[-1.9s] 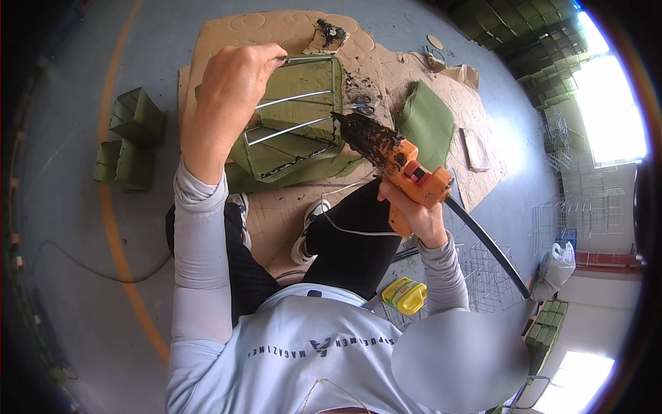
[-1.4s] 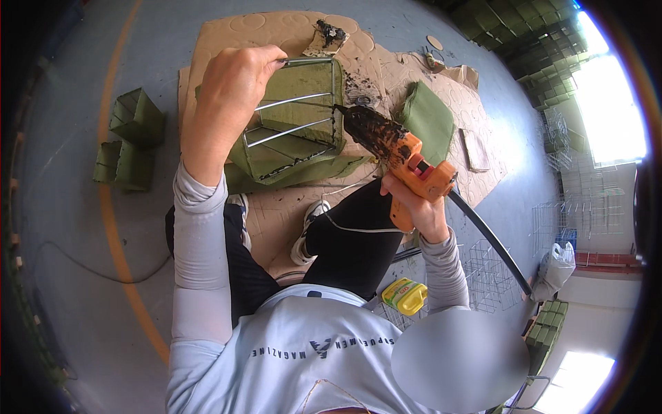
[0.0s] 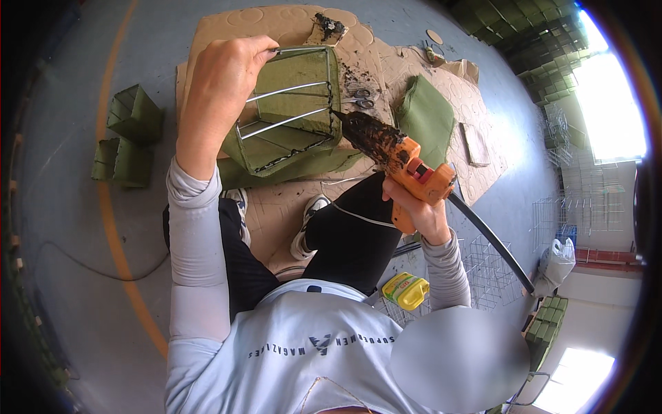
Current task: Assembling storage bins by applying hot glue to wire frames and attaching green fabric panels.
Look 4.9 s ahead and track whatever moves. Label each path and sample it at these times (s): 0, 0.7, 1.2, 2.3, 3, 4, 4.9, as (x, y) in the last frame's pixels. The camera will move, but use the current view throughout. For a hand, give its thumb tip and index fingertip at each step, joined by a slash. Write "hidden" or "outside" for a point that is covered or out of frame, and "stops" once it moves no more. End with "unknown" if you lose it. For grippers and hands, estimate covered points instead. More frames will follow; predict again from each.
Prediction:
wire-frame bin with green fabric: (288, 111) (288, 112) (289, 113) (278, 113) (232, 91) (182, 68) (218, 74)
orange hot glue gun: (405, 161) (402, 182) (408, 166) (406, 137) (336, 74) (318, 86) (318, 86)
left hand: (269, 50)/(269, 44) (273, 51)/(272, 44) (276, 53)/(276, 45) (264, 53)/(266, 46) (196, 48)/(195, 45) (166, 9)/(169, 9) (201, 8)/(205, 8)
right hand: (386, 189)/(388, 178) (385, 222)/(379, 200) (388, 196)/(388, 177) (384, 164)/(382, 157) (344, 60)/(332, 63) (430, 294)/(418, 297) (444, 289)/(445, 286)

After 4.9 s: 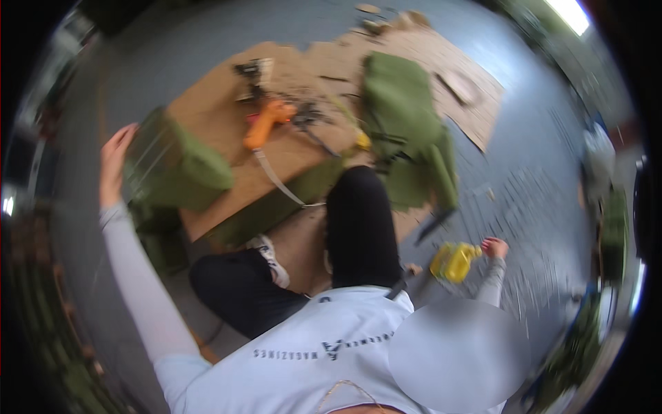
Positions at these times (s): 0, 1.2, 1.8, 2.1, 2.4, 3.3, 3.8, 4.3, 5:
wire-frame bin with green fabric: (176, 166) (156, 165) (168, 167) (161, 171) (161, 170) (163, 168) (153, 169) (150, 171) (155, 165)
left hand: (130, 129)/(135, 125) (196, 157)/(184, 155) (198, 212)/(192, 204) (197, 196)/(190, 184) (191, 191)/(182, 180) (181, 187)/(174, 175) (181, 181)/(177, 179) (176, 198)/(168, 186) (165, 181)/(159, 167)
right hand: (486, 239)/(486, 236) (138, 130)/(141, 129) (166, 120)/(167, 116) (164, 120)/(165, 116) (165, 120)/(165, 117) (169, 121)/(165, 119) (201, 162)/(178, 163) (198, 172)/(177, 170) (197, 172)/(180, 166)

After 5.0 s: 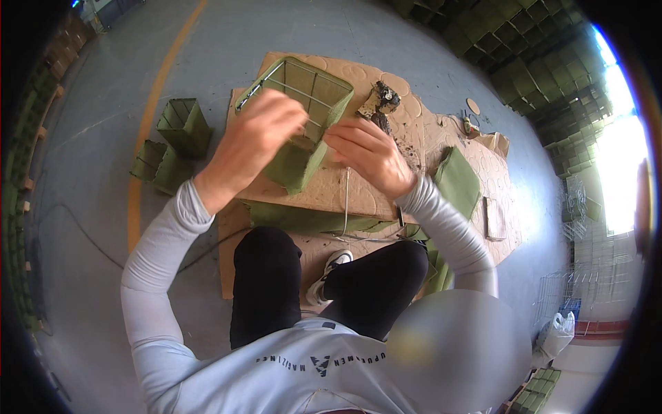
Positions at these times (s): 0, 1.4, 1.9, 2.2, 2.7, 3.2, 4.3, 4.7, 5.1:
wire-frame bin with green fabric: (300, 119) (309, 118) (305, 119) (308, 122) (303, 123) (299, 122) (303, 127) (296, 131) (292, 134)
left hand: (296, 142)/(305, 126) (296, 140)/(307, 128) (300, 140)/(302, 133) (285, 138)/(292, 124) (301, 140)/(296, 135) (278, 144)/(282, 135) (267, 161)/(277, 147) (258, 167)/(270, 155) (264, 169)/(273, 158)
right hand: (334, 166)/(328, 147) (334, 152)/(332, 136) (327, 149)/(325, 144) (322, 152)/(320, 130) (333, 145)/(323, 133) (312, 147)/(304, 131) (324, 145)/(322, 141) (317, 151)/(312, 147) (311, 157)/(309, 150)

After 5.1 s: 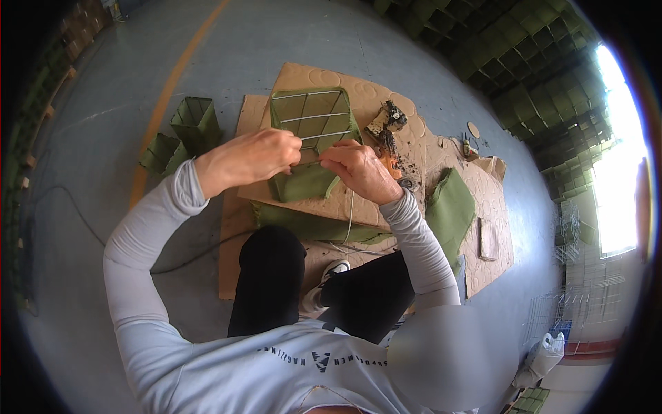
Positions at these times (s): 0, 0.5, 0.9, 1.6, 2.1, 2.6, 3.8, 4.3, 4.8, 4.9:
left hand: (284, 171)/(293, 161) (279, 163)/(288, 155) (274, 161)/(293, 146) (282, 154)/(279, 133) (281, 121)/(275, 132) (287, 113)/(285, 109) (297, 90)/(287, 92) (327, 160)/(323, 156) stops
right hand: (327, 163)/(326, 158) (330, 164)/(329, 160) (330, 163)/(327, 160) (331, 160)/(326, 153) (353, 123)/(357, 131) (360, 130)/(363, 137) (347, 160)/(338, 145) (357, 157)/(349, 143) (353, 158)/(346, 145) (351, 159)/(344, 144)

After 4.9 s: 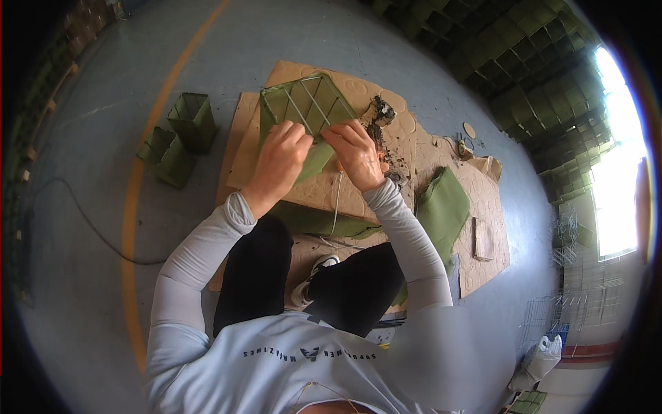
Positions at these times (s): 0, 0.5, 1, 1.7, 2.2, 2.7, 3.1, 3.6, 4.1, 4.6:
wire-frame bin with green fabric: (304, 124) (302, 124) (303, 110) (305, 118) (309, 114) (308, 121) stops
left hand: (307, 145)/(305, 146) (301, 149)/(298, 145) (291, 93)/(290, 81) (271, 121)/(276, 109) (290, 121)/(301, 114) (307, 127)/(308, 123) (301, 131)/(309, 123) (311, 130)/(315, 125) (294, 134)/(303, 124) (297, 129)/(301, 122)
right hand: (333, 148)/(326, 133) (320, 152)/(313, 139) (349, 112)/(352, 104) (356, 87)/(357, 81) (323, 142)/(319, 124) (324, 132)/(326, 128) (322, 140)/(320, 126) (333, 120)/(332, 115) (318, 141)/(317, 128) (309, 146)/(314, 119)

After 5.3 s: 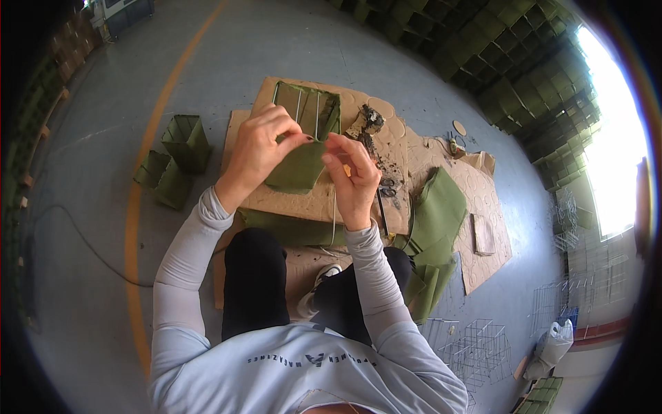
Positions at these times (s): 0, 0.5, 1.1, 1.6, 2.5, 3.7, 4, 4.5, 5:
wire-frame bin with green fabric: (303, 132) (312, 135) (312, 135) (312, 135) (315, 152) (300, 165) (306, 168) (307, 180) (307, 166)
left hand: (302, 136)/(293, 134) (315, 186)/(310, 182) (317, 195)/(307, 192) (304, 107)/(299, 104) (279, 124)/(278, 104) (266, 122)/(266, 117) (275, 129)/(276, 125) (294, 158)/(295, 148) (294, 133)/(289, 132)
right hand: (326, 156)/(333, 137) (329, 180)/(327, 185) (329, 203)/(333, 192) (337, 189)/(335, 192) (337, 124)/(335, 117) (299, 126)/(298, 119) (308, 127)/(310, 117) (331, 151)/(330, 141) (351, 173)/(346, 180)

